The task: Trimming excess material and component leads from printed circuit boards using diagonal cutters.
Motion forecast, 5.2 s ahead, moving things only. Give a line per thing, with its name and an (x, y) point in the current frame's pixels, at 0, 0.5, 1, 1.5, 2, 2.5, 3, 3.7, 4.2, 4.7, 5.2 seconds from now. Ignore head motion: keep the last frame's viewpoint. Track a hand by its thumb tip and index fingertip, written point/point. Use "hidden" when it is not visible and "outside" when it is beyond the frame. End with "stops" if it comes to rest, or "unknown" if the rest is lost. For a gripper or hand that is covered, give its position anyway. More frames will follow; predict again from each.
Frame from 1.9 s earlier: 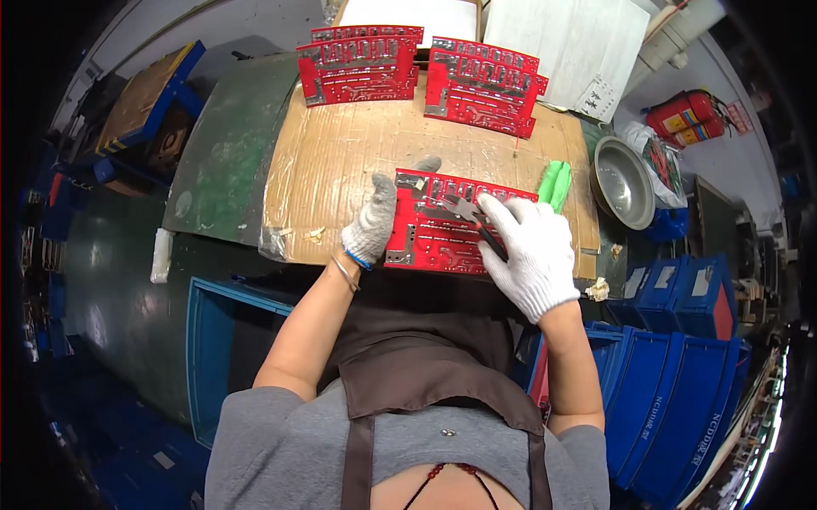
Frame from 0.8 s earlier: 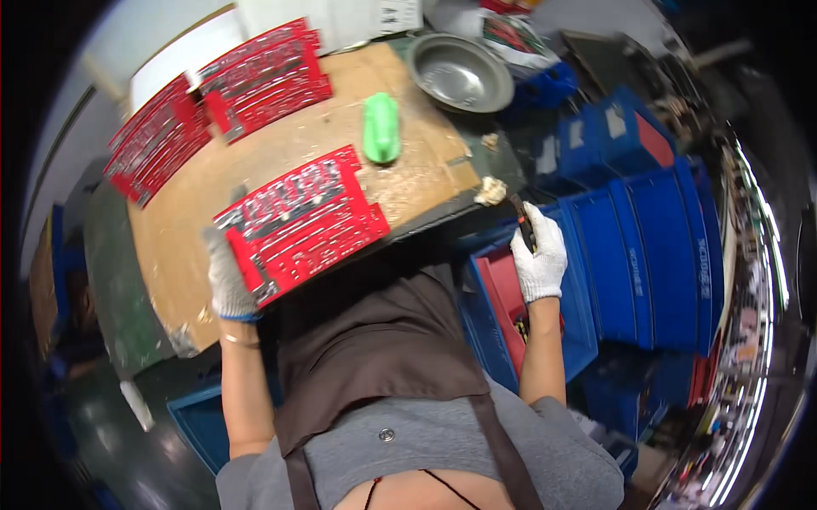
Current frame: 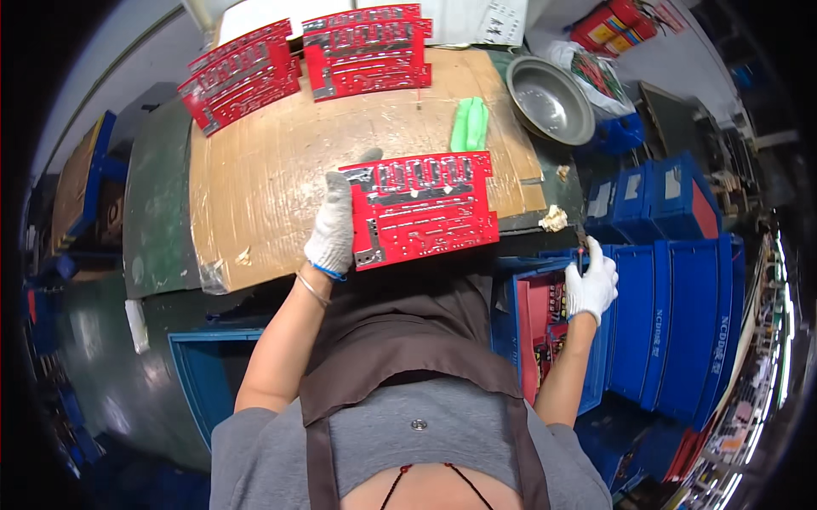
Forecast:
diagonal cutters with red-black handles: (583, 247) (469, 214) (454, 206) (455, 205) (455, 205) (527, 217) (561, 249) (460, 215) (455, 206) (513, 221) (564, 252)
right hand: (570, 265)/(586, 239) (479, 237)/(466, 195) (477, 231)/(456, 189) (475, 222)/(452, 185) (477, 223)/(453, 184) (526, 235)/(528, 201) (561, 269)/(567, 240) (472, 235)/(462, 193) (475, 229)/(456, 189) (513, 236)/(514, 202) (559, 266)/(567, 245)

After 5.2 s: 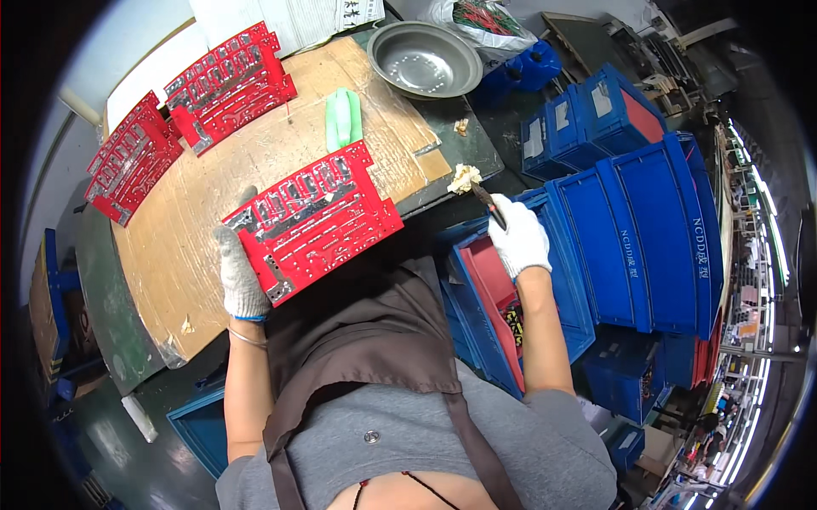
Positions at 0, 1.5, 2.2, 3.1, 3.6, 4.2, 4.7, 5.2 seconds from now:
diagonal cutters with red-black handles: (492, 207) (492, 209) (486, 198) (453, 211) (374, 192) (379, 184) (377, 186) (476, 195)
right hand: (491, 222)/(492, 198) (491, 223)/(491, 200) (493, 219)/(492, 188) (461, 231)/(450, 191) (409, 204)/(366, 172) (410, 191)/(371, 167) (405, 197)/(368, 171) (478, 210)/(476, 181)

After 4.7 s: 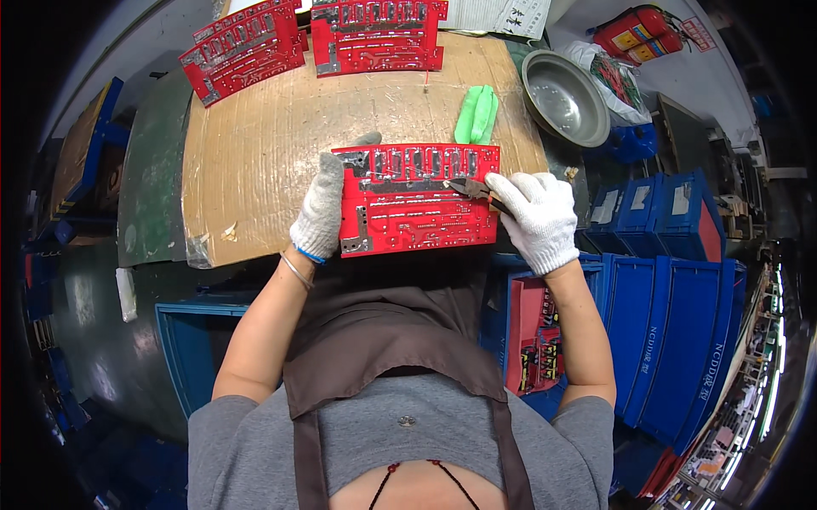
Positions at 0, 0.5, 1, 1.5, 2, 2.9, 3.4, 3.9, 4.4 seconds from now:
diagonal cutters with red-black handles: (486, 194) (562, 245) (566, 257) (533, 227) (516, 193) (475, 195) (481, 190) (472, 187) (464, 185)
right hand: (504, 216)/(488, 177) (556, 258)/(569, 233) (560, 279)/(572, 248) (532, 250)/(543, 211) (514, 223)/(516, 185) (494, 215)/(485, 170) (496, 210)/(496, 182) (494, 206)/(488, 181) (486, 198)/(481, 172)

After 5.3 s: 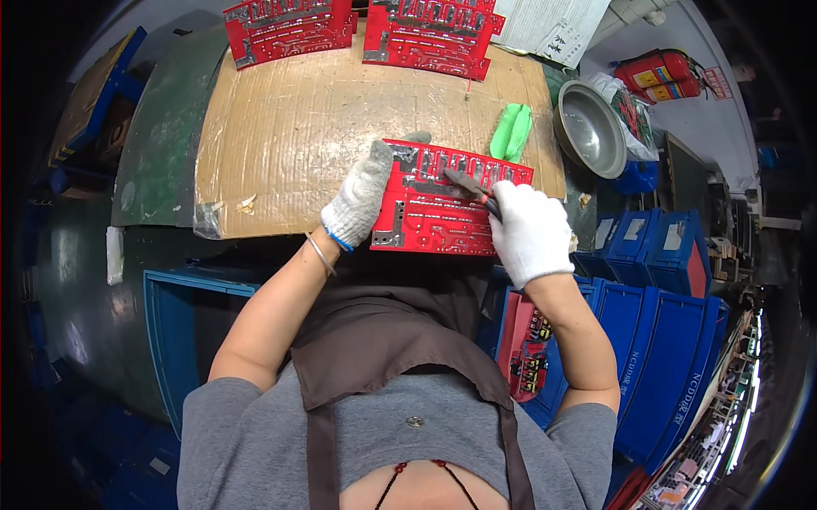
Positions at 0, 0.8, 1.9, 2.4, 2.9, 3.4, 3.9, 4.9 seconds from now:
diagonal cutters with red-black handles: (481, 195) (493, 183) (487, 224) (552, 281) (507, 282) (522, 275) (520, 270) (550, 269)
right hand: (491, 221)/(496, 201) (503, 206)/(510, 193) (485, 243)/(493, 194) (533, 293)/(553, 263) (505, 307)/(522, 267) (509, 297)/(524, 267) (511, 285)/(537, 257) (556, 260)/(552, 246)

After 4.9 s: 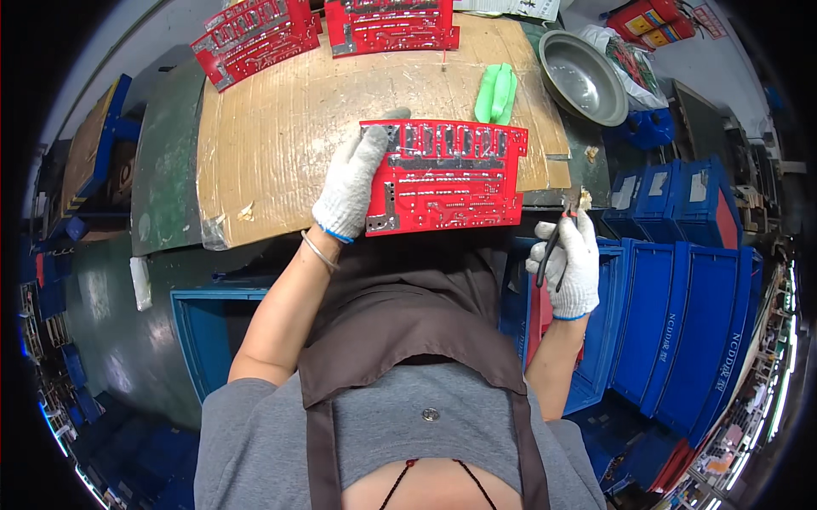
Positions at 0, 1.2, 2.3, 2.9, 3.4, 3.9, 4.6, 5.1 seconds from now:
red printed circuit board: (446, 176) (226, 69) (247, 61) stops
diagonal cutters with red-black handles: (562, 229) (599, 258) (553, 318) hidden hidden (666, 305) (582, 149) (527, 128)
red printed circuit board with black wires: hidden hidden (570, 300) (562, 292) (569, 291) (670, 268) (444, 125) (441, 128)
left hand: (371, 121)/(401, 119) (183, 84)/(187, 79) (137, 74)/(150, 67) (174, 135)/(182, 124) (232, 54)/(231, 55) (636, 157)/(634, 118) (445, 84)/(437, 79) (423, 85)/(418, 78)
right hand: (565, 219)/(560, 205) (589, 262)/(591, 249) (559, 300)/(560, 300) (558, 292)/(562, 296) (567, 297)/(578, 296) (669, 299)/(685, 285) (568, 163)/(585, 122) (531, 156)/(531, 100)

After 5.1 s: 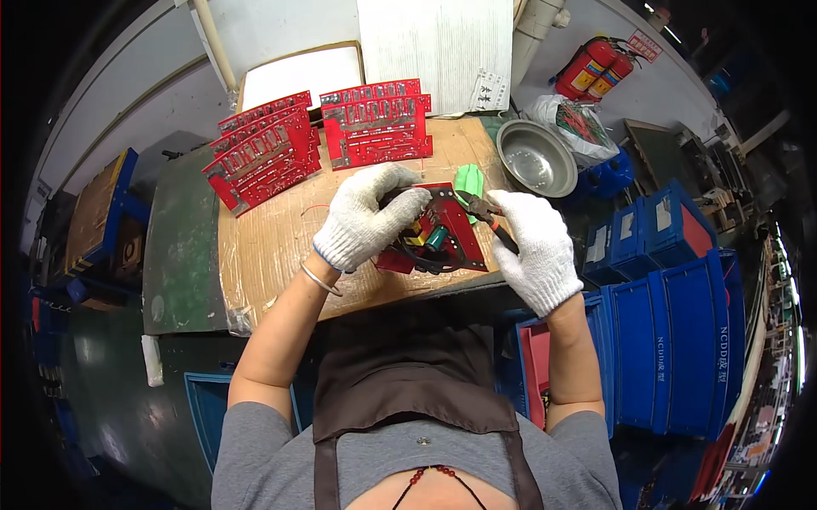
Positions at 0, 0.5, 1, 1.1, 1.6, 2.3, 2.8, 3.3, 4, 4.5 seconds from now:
diagonal cutters with red-black handles: (492, 219) (460, 230) (447, 224) (447, 225) (424, 254) (430, 254) (550, 289) (553, 293) (571, 289) (530, 273)
red printed circuit board with black wires: (429, 229) (405, 242) (401, 243) (401, 244) (390, 261) (384, 272) (370, 250) (426, 252) (434, 250) (438, 228)
left hand: (413, 198)/(408, 191) (366, 206)/(373, 201) (364, 210)/(370, 201) (364, 211)/(370, 202) (351, 225)/(359, 212) (343, 238)/(344, 199) (318, 201)/(323, 177) (375, 201)/(381, 176) (386, 207)/(393, 189) (394, 185)/(400, 171)
right hand: (498, 239)/(492, 198) (449, 260)/(428, 243) (472, 246)/(451, 184) (471, 251)/(448, 191) (428, 286)/(401, 263) (425, 292)/(402, 273) (546, 304)/(546, 280) (557, 311)/(559, 288) (560, 287)/(551, 281) (541, 293)/(543, 245)

